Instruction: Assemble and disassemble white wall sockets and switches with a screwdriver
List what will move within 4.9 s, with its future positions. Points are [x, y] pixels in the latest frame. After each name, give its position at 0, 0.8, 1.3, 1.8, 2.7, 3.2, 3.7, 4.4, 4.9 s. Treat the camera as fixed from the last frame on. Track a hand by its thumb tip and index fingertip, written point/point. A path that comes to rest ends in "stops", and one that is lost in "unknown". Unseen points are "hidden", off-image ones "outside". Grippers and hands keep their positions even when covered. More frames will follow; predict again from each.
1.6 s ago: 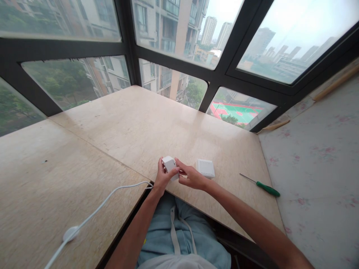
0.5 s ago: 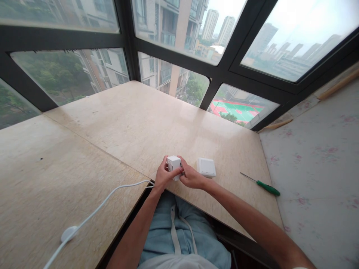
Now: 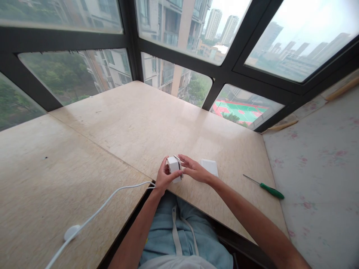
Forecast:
green-handled screwdriver: [265, 187] [265, 187] [265, 187] [265, 187] [263, 186] [255, 169] [205, 172] [199, 175] [194, 175]
white square cover frame: [179, 165] [182, 157] [176, 147] stops
black and white socket module: [178, 167] [167, 166] [164, 166] [167, 167] [178, 168] stops
white socket back box: [173, 167] [163, 175] [162, 178] [165, 178] hidden hidden hidden hidden hidden
left hand: [181, 171]/[169, 157] [163, 168]/[167, 158] [159, 167]/[164, 157] [161, 163]/[165, 161] [178, 169]/[170, 162] [177, 169]/[171, 163] stops
right hand: [180, 171]/[176, 155] [184, 153]/[185, 154] [181, 151]/[182, 148] [194, 163]/[192, 158] [270, 194]/[265, 190] [258, 173]/[261, 167] [204, 171]/[211, 161] [197, 173]/[201, 162] [194, 175]/[196, 163]

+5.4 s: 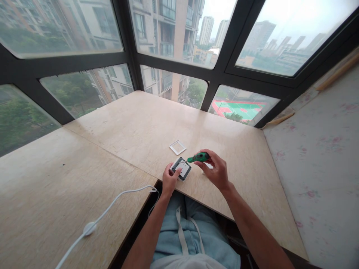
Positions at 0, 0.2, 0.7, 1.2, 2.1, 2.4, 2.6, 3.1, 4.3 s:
green-handled screwdriver: [192, 159] [192, 158] [191, 155] [190, 153] [194, 151] [193, 153] [194, 152] [190, 147] [175, 151]
right hand: [196, 163]/[200, 152] [196, 162]/[199, 152] [194, 156]/[196, 146] [194, 153]/[186, 149] [188, 153]/[188, 139] [194, 149]/[191, 145] [190, 156]/[185, 139] [187, 155]/[183, 137] [181, 145]/[185, 143]

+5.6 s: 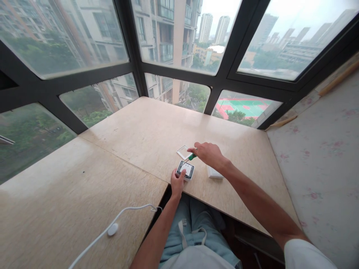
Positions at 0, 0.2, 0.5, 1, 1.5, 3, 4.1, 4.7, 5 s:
green-handled screwdriver: [191, 157] [191, 157] [192, 156] [203, 153] [207, 163] stops
right hand: [191, 152]/[194, 148] [192, 160]/[185, 145] [193, 152]/[193, 150] [207, 154]/[207, 149] [210, 159]/[211, 158] [208, 158]/[210, 157] [206, 159]/[205, 156] [208, 164]/[201, 154] [207, 158]/[208, 155]

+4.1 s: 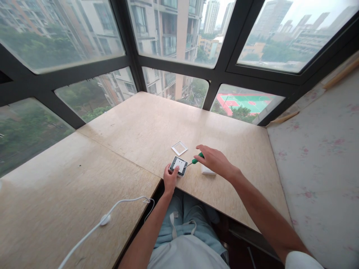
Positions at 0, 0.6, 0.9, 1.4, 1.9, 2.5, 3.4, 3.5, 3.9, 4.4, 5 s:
green-handled screwdriver: [195, 160] [195, 160] [197, 161] [209, 183] [206, 187] [210, 176] [201, 171] [201, 170] [200, 170] [196, 162] [191, 158]
right hand: [196, 156]/[196, 152] [198, 160]/[191, 150] [198, 154]/[199, 151] [191, 167]/[192, 159] [209, 191]/[210, 189] [213, 181]/[214, 176] [203, 172]/[205, 172] [203, 172]/[205, 172] [203, 171]/[205, 172] [197, 155]/[200, 157] [194, 158]/[188, 152]

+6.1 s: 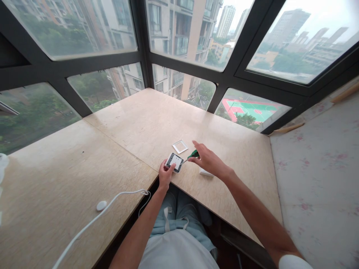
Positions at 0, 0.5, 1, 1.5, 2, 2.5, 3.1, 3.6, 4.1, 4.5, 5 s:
green-handled screwdriver: [191, 156] [193, 158] [193, 158] [191, 158] [199, 156] [201, 168] [190, 167] stops
black and white socket module: [175, 162] [175, 162] [175, 162] [175, 162] [175, 162] [168, 151] hidden hidden [171, 151] [168, 150] [168, 150]
white socket back box: hidden hidden hidden hidden hidden [163, 149] [169, 146] [170, 149] [170, 145] [147, 145] [147, 147]
left hand: [175, 163]/[168, 159] [175, 163]/[169, 159] [174, 163]/[168, 159] [174, 163]/[168, 159] [174, 163]/[168, 159] [168, 153]/[159, 147] [167, 153]/[173, 146] [170, 156]/[175, 149] [170, 155]/[174, 137] [144, 142]/[145, 141] unknown
right hand: [191, 156]/[190, 144] [193, 153]/[196, 146] [192, 152]/[194, 146] [193, 161]/[189, 152] [202, 155]/[203, 152] [205, 168]/[206, 166] [195, 171]/[194, 171] [192, 174]/[191, 174] [193, 175]/[193, 172] [192, 176]/[194, 173] [189, 174]/[192, 173]

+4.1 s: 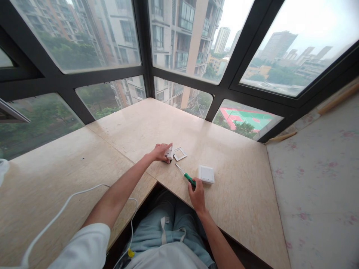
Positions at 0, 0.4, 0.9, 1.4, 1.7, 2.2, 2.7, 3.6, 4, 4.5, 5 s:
green-handled screwdriver: [187, 176] [187, 176] [187, 176] [189, 173] [190, 179] [195, 189] stops
black and white socket module: [169, 158] [166, 157] [166, 157] [166, 157] [166, 157] [169, 156] [168, 147] [162, 137] [164, 142] [166, 147] [165, 144]
white socket back box: [169, 152] [146, 151] [146, 154] stops
left hand: [169, 162]/[173, 144] [144, 149]/[145, 148] unknown
right hand: [191, 183]/[191, 180] [190, 183]/[192, 180] [188, 182]/[190, 181] [187, 178]/[189, 172] [191, 183]/[192, 177] [196, 196]/[195, 189] stops

